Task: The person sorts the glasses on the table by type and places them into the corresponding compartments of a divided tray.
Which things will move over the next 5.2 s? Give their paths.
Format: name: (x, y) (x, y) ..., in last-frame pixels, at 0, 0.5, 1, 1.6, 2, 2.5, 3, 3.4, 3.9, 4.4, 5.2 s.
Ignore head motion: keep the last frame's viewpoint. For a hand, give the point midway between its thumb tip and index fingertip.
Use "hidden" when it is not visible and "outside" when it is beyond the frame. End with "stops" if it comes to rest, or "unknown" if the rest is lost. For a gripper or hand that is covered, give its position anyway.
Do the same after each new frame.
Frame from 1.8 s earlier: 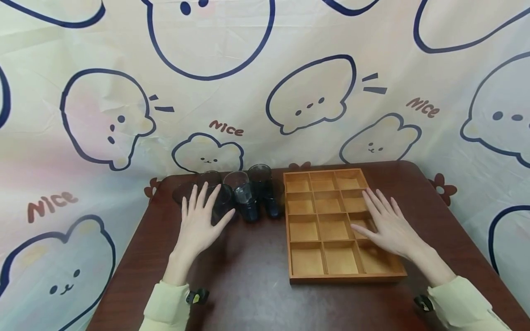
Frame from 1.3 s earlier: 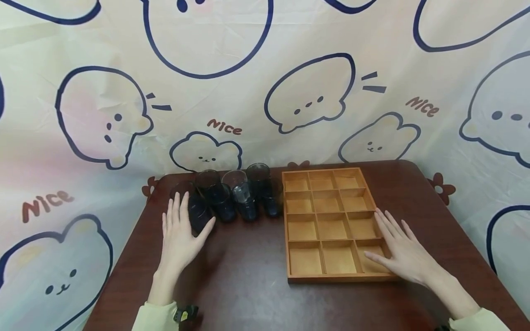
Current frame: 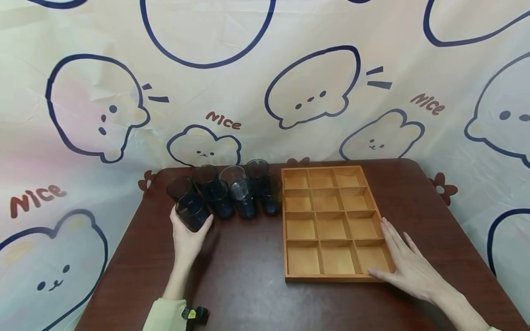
smoky gray glass cup: (194, 212) (193, 213) (193, 213) (195, 214) (206, 209) (229, 203) (254, 196) (273, 188) (290, 172) (303, 167) (304, 161)
left hand: (188, 209) (191, 212) (190, 213) (193, 213) (203, 208) (225, 202) (252, 194) (269, 185) (285, 169) (296, 164) (297, 161)

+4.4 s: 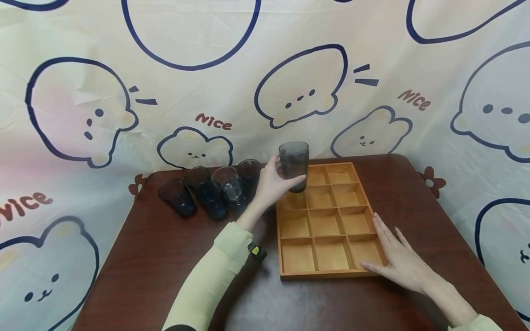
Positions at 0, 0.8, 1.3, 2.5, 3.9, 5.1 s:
left hand: (288, 163) (289, 160) (287, 162) (285, 169) (279, 168) (211, 172)

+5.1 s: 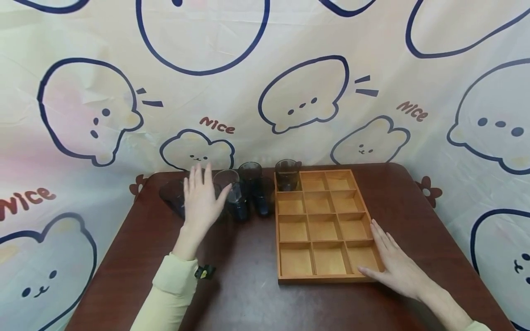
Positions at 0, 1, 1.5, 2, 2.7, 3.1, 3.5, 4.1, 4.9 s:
smoky gray glass cup: (173, 197) (173, 197) (177, 197) (177, 197) (177, 199) (179, 202) (179, 205) (183, 211) (202, 220)
left hand: (213, 174) (166, 193) (165, 197) (169, 198) (174, 198) (174, 199) (173, 203) (176, 207) (199, 217)

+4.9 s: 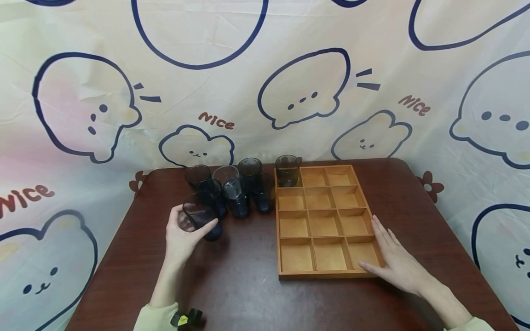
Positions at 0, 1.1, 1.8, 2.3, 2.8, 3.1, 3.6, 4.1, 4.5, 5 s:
smoky gray glass cup: (202, 217) (270, 201) (291, 195) (297, 187) (298, 187) (298, 187) (297, 190) (294, 193) stops
left hand: (199, 213) (266, 201) (285, 194) (293, 184) (293, 185) (292, 186) (292, 189) (288, 190) (284, 191) (277, 210)

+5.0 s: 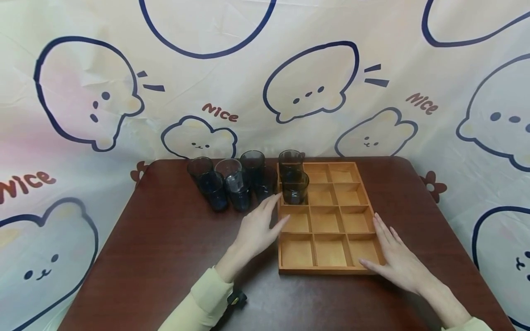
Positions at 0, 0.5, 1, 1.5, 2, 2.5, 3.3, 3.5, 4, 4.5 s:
left hand: (279, 205) (256, 220) (231, 215) (202, 205) (203, 202) (203, 198) (208, 192) (209, 192) (208, 193) (205, 200)

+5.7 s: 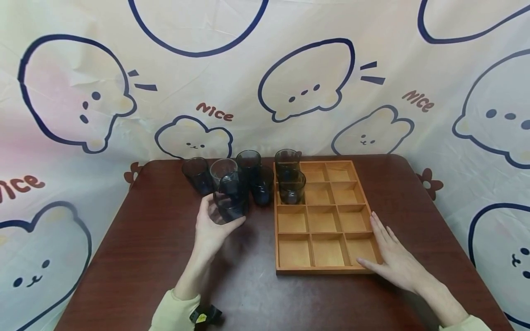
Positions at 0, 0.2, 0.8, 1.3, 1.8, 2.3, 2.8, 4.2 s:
smoky gray glass cup: (229, 201) (238, 202) (272, 204) (288, 203) (292, 203) (292, 208) (292, 211) (290, 215)
left hand: (228, 207) (236, 208) (267, 210) (281, 207) (285, 207) (285, 211) (285, 214) (284, 217)

